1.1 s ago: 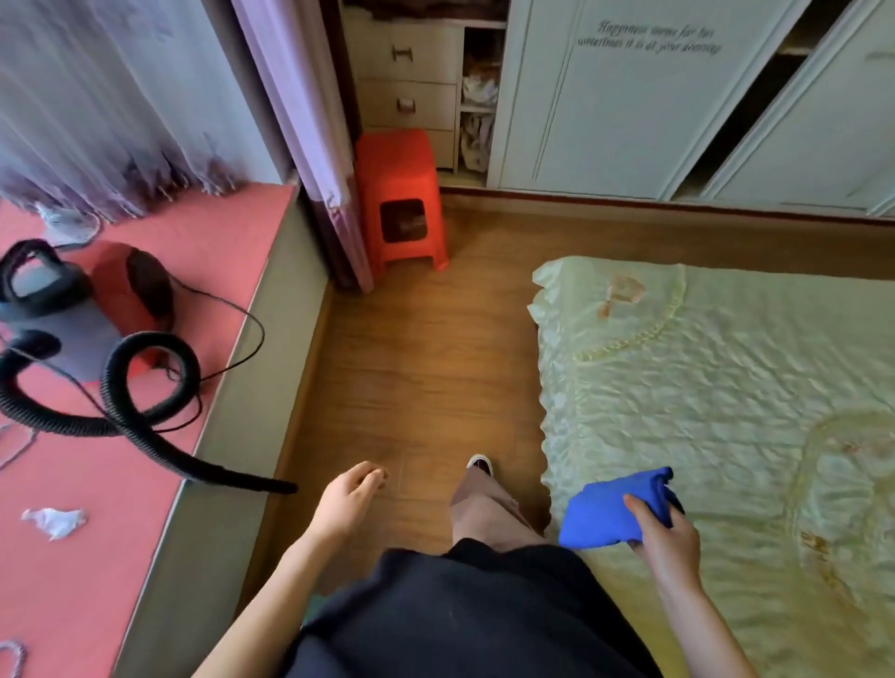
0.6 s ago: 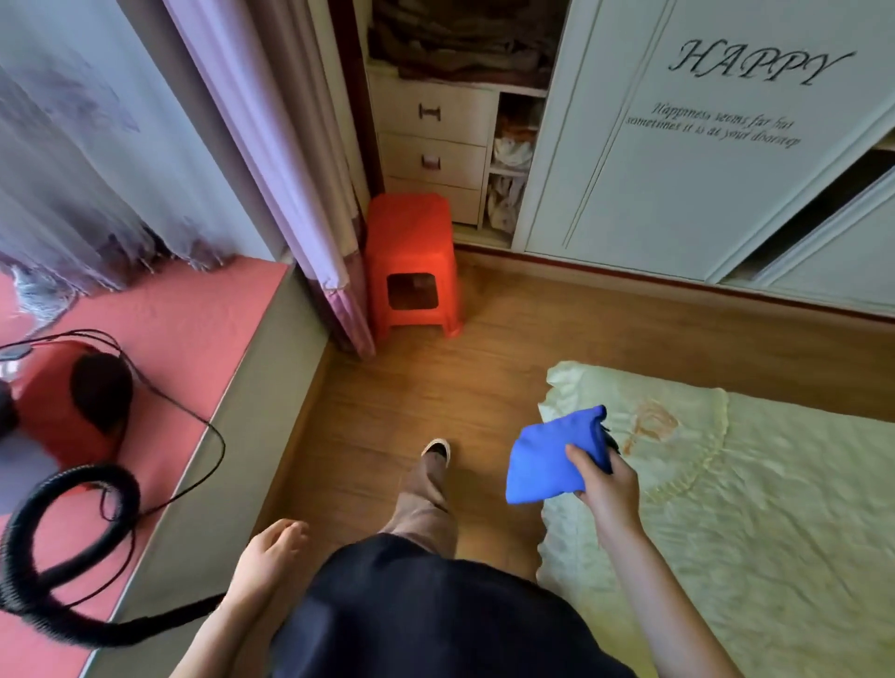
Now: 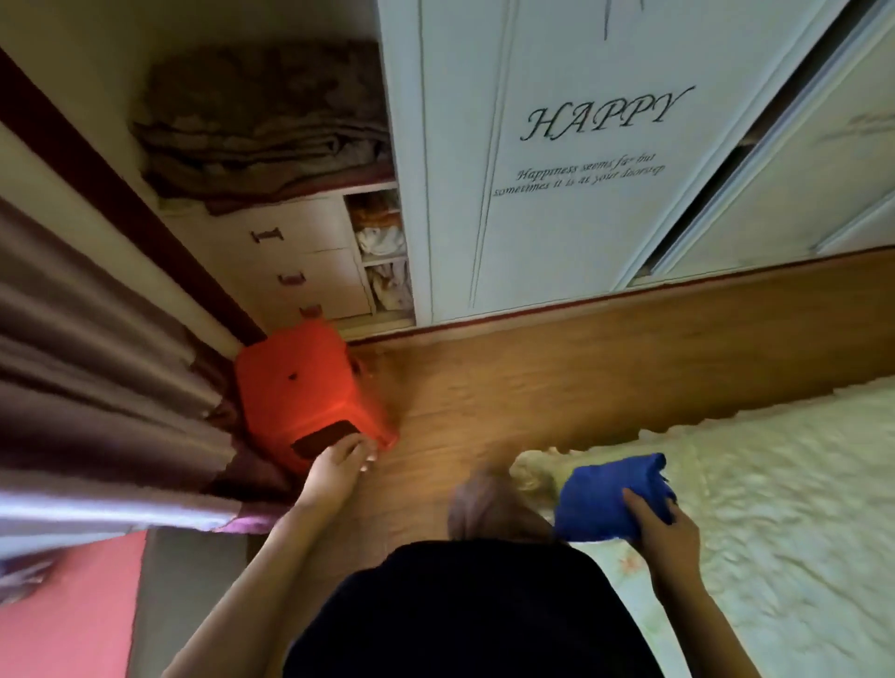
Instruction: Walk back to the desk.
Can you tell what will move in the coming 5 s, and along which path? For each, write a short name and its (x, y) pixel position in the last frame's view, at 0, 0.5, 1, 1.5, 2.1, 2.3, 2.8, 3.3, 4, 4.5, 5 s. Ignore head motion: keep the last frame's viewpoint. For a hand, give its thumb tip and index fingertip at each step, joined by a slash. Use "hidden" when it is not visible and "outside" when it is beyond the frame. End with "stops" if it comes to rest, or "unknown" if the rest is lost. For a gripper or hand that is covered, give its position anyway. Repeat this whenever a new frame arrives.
blue cloth: (610, 499) (656, 350) (773, 265) outside outside outside outside outside outside outside outside
left hand: (370, 447)/(379, 458) (469, 291)/(477, 296) (613, 190)/(614, 201) (841, 169)/(843, 175) outside outside outside outside outside outside outside
right hand: (621, 490)/(631, 488) (675, 340)/(682, 349) (786, 263)/(794, 269) outside outside outside outside outside outside outside outside

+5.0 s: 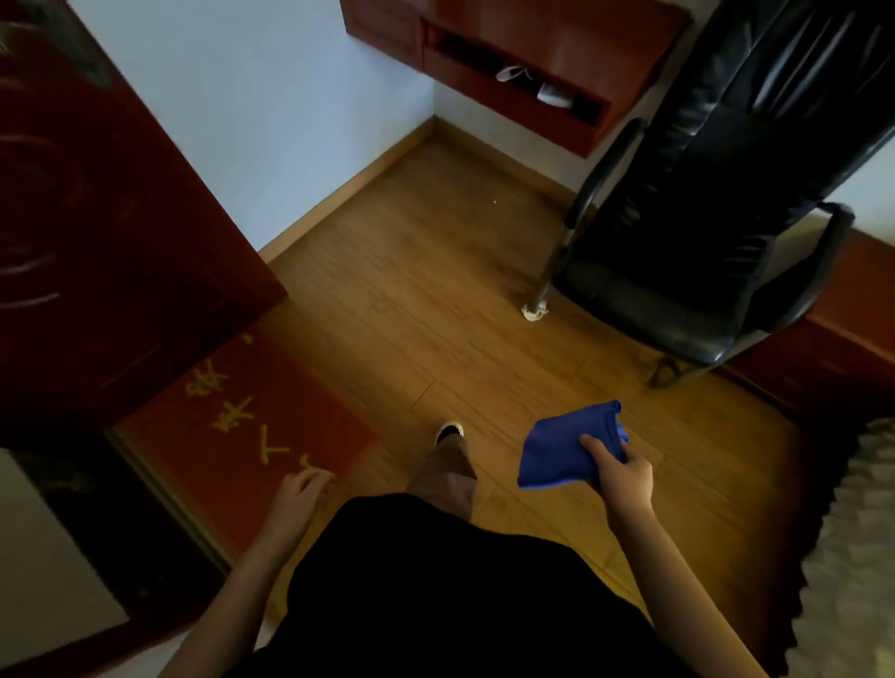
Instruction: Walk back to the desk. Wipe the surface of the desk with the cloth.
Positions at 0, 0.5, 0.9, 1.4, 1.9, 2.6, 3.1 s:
blue cloth: (571, 446) (627, 288) (634, 175) (619, 72) outside (609, 44) (637, 10)
left hand: (328, 470)/(341, 479) (428, 235)/(436, 243) (457, 161)/(461, 172) (467, 81)/(474, 88) (547, 2)/(547, 7) (540, 47)/(543, 39) (539, 49)/(543, 40)
right hand: (583, 434)/(592, 437) (642, 272)/(651, 286) (646, 159)/(650, 173) (628, 56)/(633, 67) outside (584, 49)/(600, 42) (614, 13)/(629, 5)

